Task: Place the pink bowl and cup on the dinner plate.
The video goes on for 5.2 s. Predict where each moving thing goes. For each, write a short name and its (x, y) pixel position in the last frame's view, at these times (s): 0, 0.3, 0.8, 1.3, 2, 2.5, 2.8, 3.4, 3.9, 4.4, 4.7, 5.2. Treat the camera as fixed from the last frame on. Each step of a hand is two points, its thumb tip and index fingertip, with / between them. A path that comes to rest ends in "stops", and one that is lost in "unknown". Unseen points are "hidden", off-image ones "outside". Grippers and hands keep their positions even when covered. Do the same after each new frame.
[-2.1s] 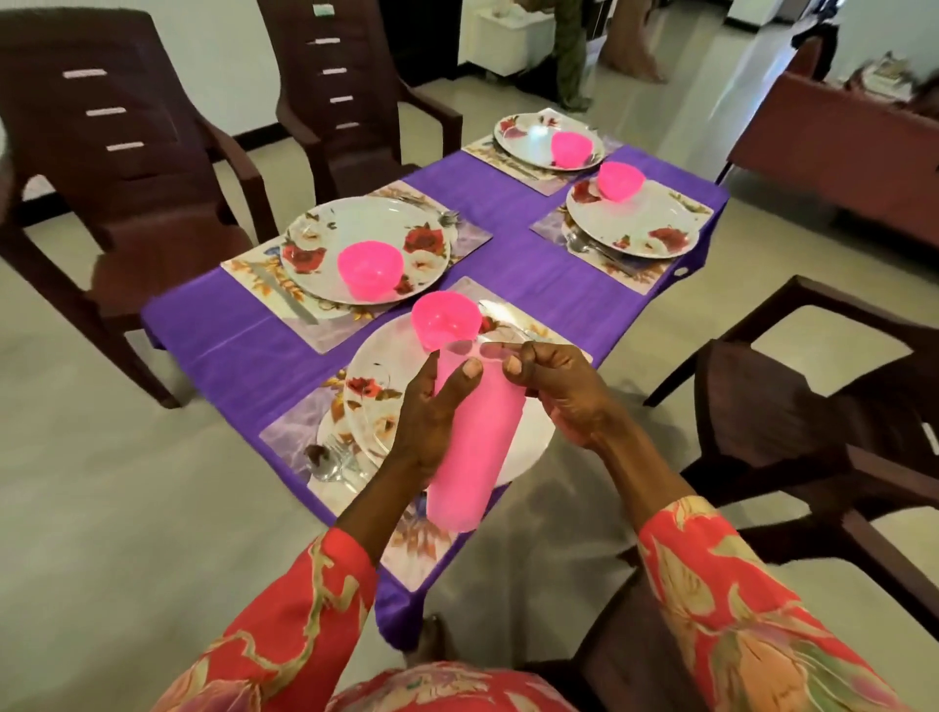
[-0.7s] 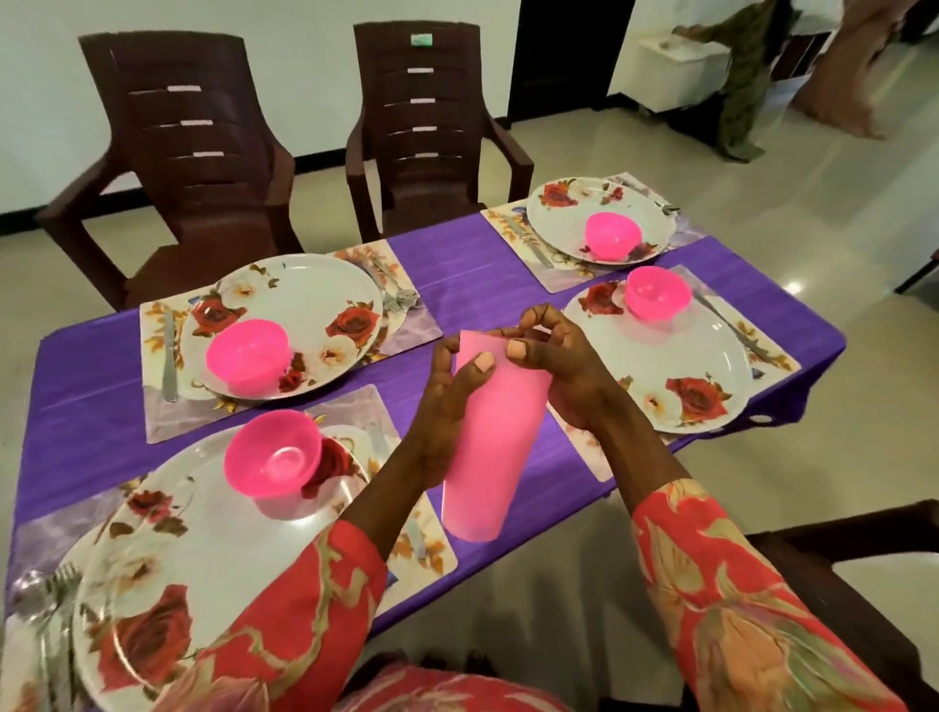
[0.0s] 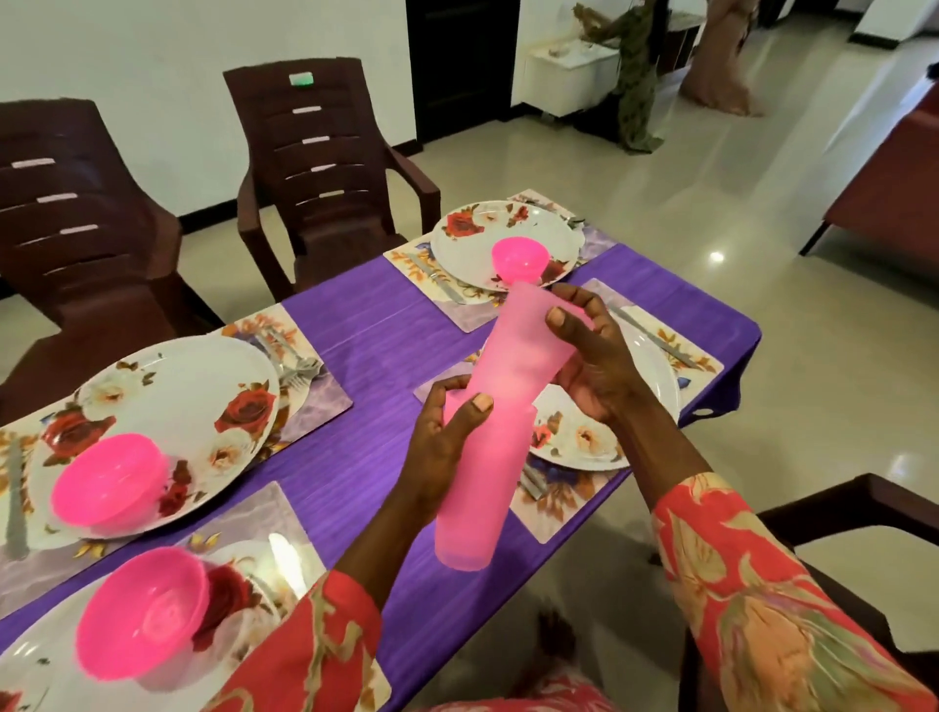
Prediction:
translucent pink plastic cup: (528, 344) (604, 262) (605, 256) (583, 269) (587, 268) (584, 267) (585, 267) (595, 264) (602, 259) (602, 259) hidden hidden
translucent pink plastic cup: hidden hidden hidden hidden hidden hidden hidden hidden hidden (294, 432) (185, 450) (229, 488)
translucent pink plastic cup: (481, 482) (552, 395) (592, 331) (591, 313) (596, 319) (598, 325) (596, 328) (600, 327) (523, 383) (352, 550) (183, 696) outside
left hand: (490, 402)/(480, 384) (547, 325)/(525, 319) (580, 273)/(543, 283) (576, 263)/(544, 270) (581, 266)/(545, 273) (579, 273)/(548, 279) (580, 274)/(544, 282) (587, 269)/(561, 280) (499, 317)/(470, 325) (301, 468)/(289, 455) (86, 622)/(109, 600) outside
right hand: (549, 314)/(544, 286) (638, 219)/(654, 208) (609, 244)/(622, 253) (591, 259)/(603, 265) (602, 264)/(613, 266) (593, 258)/(602, 263) (595, 258)/(603, 263) (618, 208)/(607, 223) (505, 344)/(509, 339) (297, 413)/(307, 415) (164, 435)/(207, 421) (202, 518)/(222, 432)

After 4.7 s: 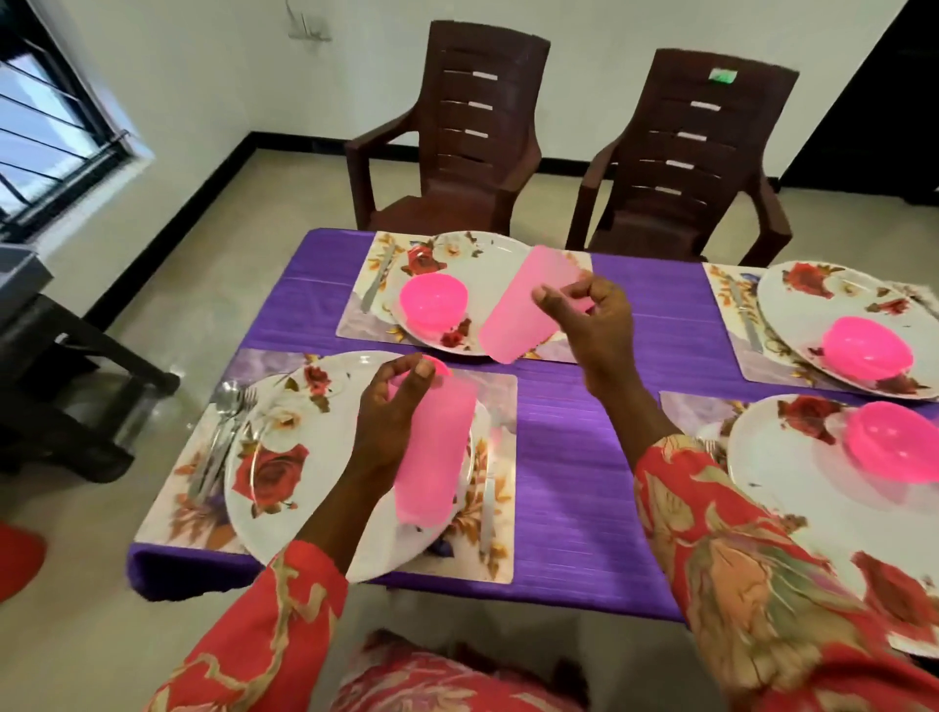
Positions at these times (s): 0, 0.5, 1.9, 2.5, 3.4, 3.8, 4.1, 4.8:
translucent pink plastic cup: (527, 304) (495, 355) stops
translucent pink plastic cup: (436, 448) (367, 431) (275, 416) outside (21, 216) (138, 177) (201, 147) (305, 118)
left hand: (435, 360)/(431, 361) (345, 351)/(362, 348) (225, 320)/(253, 327) outside/(29, 270) outside/(69, 183) (138, 108)/(162, 145) (212, 93)/(234, 118) (326, 79)/(347, 100)
right hand: (533, 284)/(554, 294) (475, 360)/(519, 314) (253, 319)/(255, 330) outside/(0, 265) (13, 165)/(44, 177) (145, 137)/(171, 145) (212, 115)/(241, 125) (324, 93)/(343, 103)

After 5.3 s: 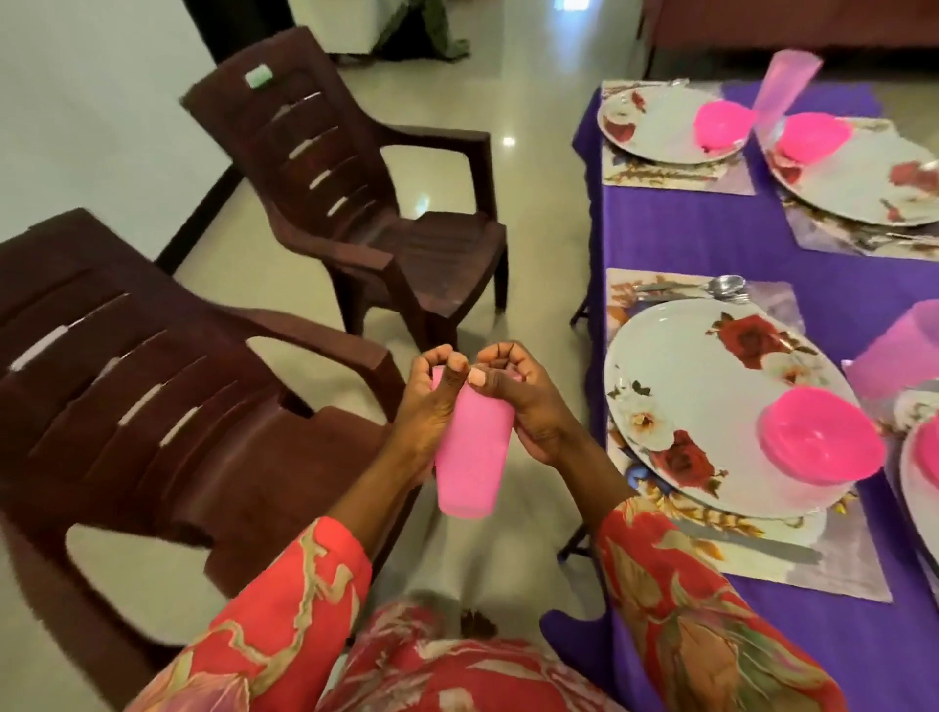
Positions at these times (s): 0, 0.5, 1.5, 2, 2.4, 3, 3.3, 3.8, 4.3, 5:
translucent pink plastic cup: hidden hidden outside (915, 555) (931, 574) (929, 576) (928, 581) (932, 572) (913, 566) (913, 566)
translucent pink plastic cup: (472, 446) (637, 346) (794, 307) (785, 317) (778, 332) (786, 335) (787, 336) (790, 337) (768, 306) (688, 151)
left hand: (484, 349)/(459, 355) (690, 251)/(684, 307) (927, 242)/(897, 323) (901, 226)/(878, 320) (880, 256)/(868, 317) (893, 256)/(875, 335) (897, 258)/(879, 337) (909, 255)/(892, 339) (882, 222)/(860, 280) (736, 90)/(746, 112)
right hand: (470, 380)/(478, 361) (666, 291)/(685, 301) outside (904, 491)/outside (914, 518)/outside (911, 521)/outside (906, 524)/outside outside (904, 282)/(877, 294) (711, 108)/(746, 115)

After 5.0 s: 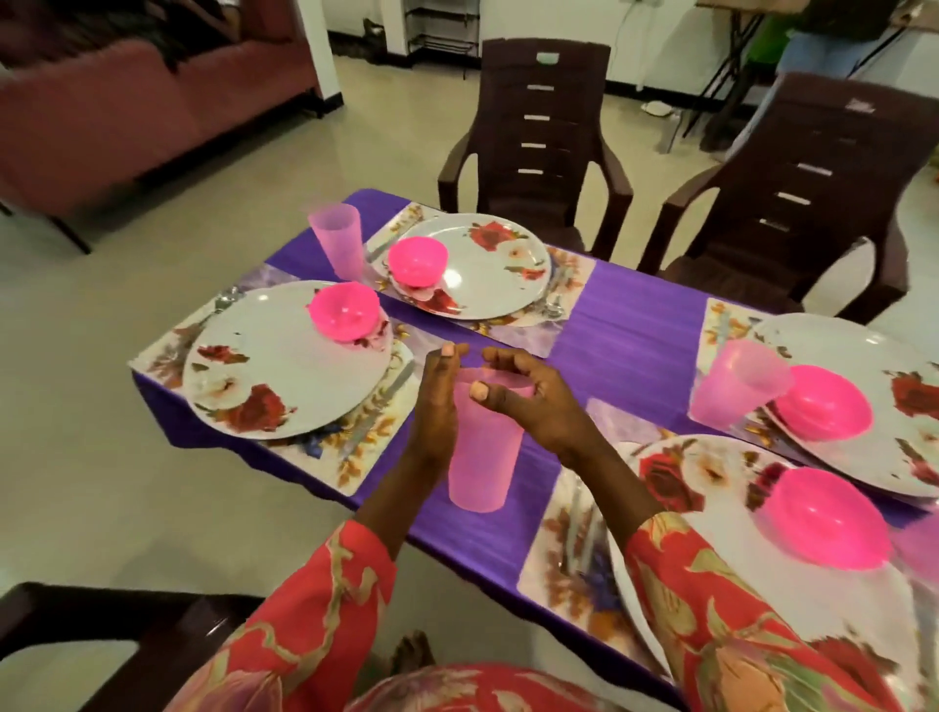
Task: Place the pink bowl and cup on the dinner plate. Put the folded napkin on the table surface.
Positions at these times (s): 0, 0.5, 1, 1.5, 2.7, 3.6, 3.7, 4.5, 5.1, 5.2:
translucent pink plastic cup: (486, 442) (434, 373) (440, 325) (433, 318) (446, 327) (447, 326) (446, 326) (435, 331) (435, 331) hidden
left hand: (454, 350)/(474, 351) (383, 328)/(389, 321) (343, 303)/(347, 304) (348, 273)/(350, 272) (404, 297)/(417, 286) (409, 299)/(420, 283) (407, 299)/(420, 282) (504, 284)/(515, 293) outside outside
right hand: (463, 391)/(478, 354) (401, 333)/(433, 308) (402, 310)/(453, 271) (389, 308)/(446, 275) (461, 299)/(460, 298) (463, 304)/(466, 300) (464, 304)/(465, 299) (546, 320)/(534, 311) outside outside

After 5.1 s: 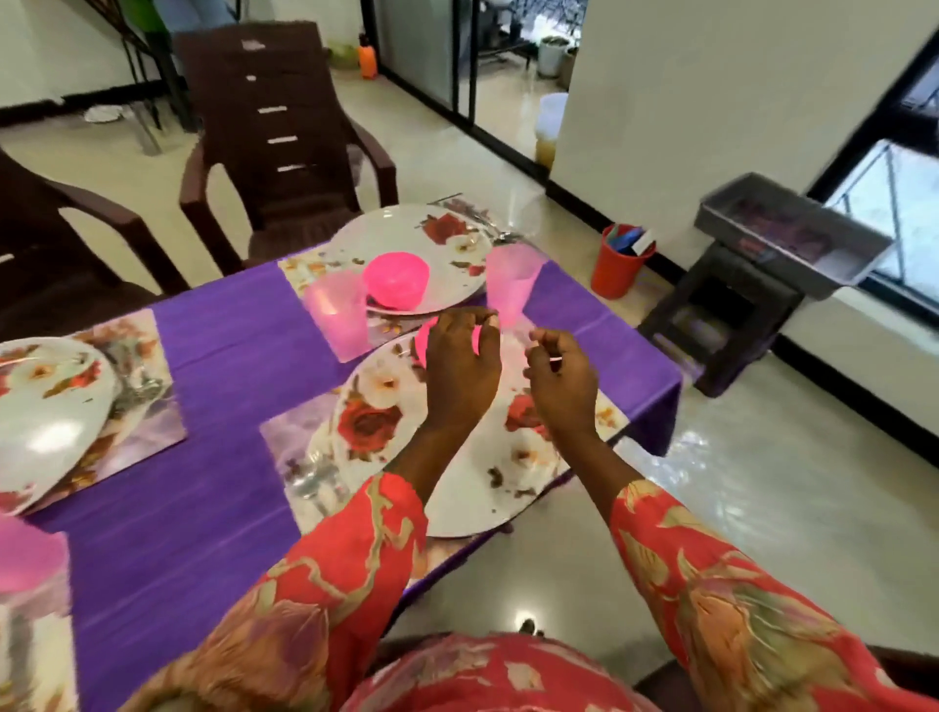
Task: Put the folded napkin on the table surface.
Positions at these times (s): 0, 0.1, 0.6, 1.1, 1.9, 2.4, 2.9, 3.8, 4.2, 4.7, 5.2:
folded purple and orange checkered napkin: (785, 230) (785, 230) (785, 230) (785, 230) (785, 230) (785, 230) (785, 230) (764, 245) (770, 231) (764, 243) (764, 243)
left hand: (485, 318)/(489, 320) (546, 315)/(549, 316) (735, 296)/(726, 298) (793, 250)/(782, 257) (826, 203)/(813, 212) (809, 175)/(801, 179) (780, 175)/(773, 181) (769, 208)/(772, 209) (769, 193)/(771, 194) (748, 239)/(749, 238) (752, 237)/(751, 238)
right hand: (534, 346)/(526, 335) (586, 344)/(578, 337) (748, 329)/(740, 339) (816, 287)/(811, 299) (846, 223)/(844, 233) (837, 194)/(833, 203) (820, 201)/(823, 207) (797, 227)/(797, 222) (809, 215)/(813, 214) (758, 240)/(762, 241) (758, 251)/(764, 248)

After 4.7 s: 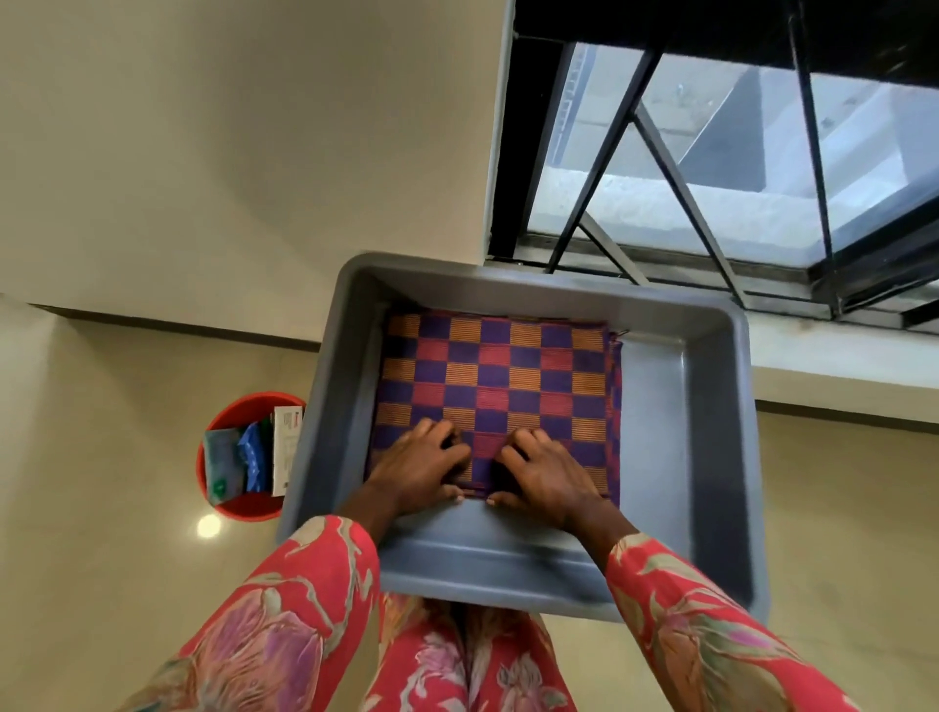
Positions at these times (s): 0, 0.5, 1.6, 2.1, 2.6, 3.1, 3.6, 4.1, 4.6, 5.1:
folded purple and orange checkered napkin: (494, 402) (494, 402) (505, 402) (510, 446) hidden hidden hidden hidden hidden hidden
left hand: (465, 489)/(462, 456) (470, 482)/(469, 455) (417, 413)/(443, 393) (305, 446)/(375, 342) unknown
right hand: (488, 486)/(493, 448) (505, 506)/(508, 471) (591, 379)/(584, 365) (848, 424)/(750, 374) unknown

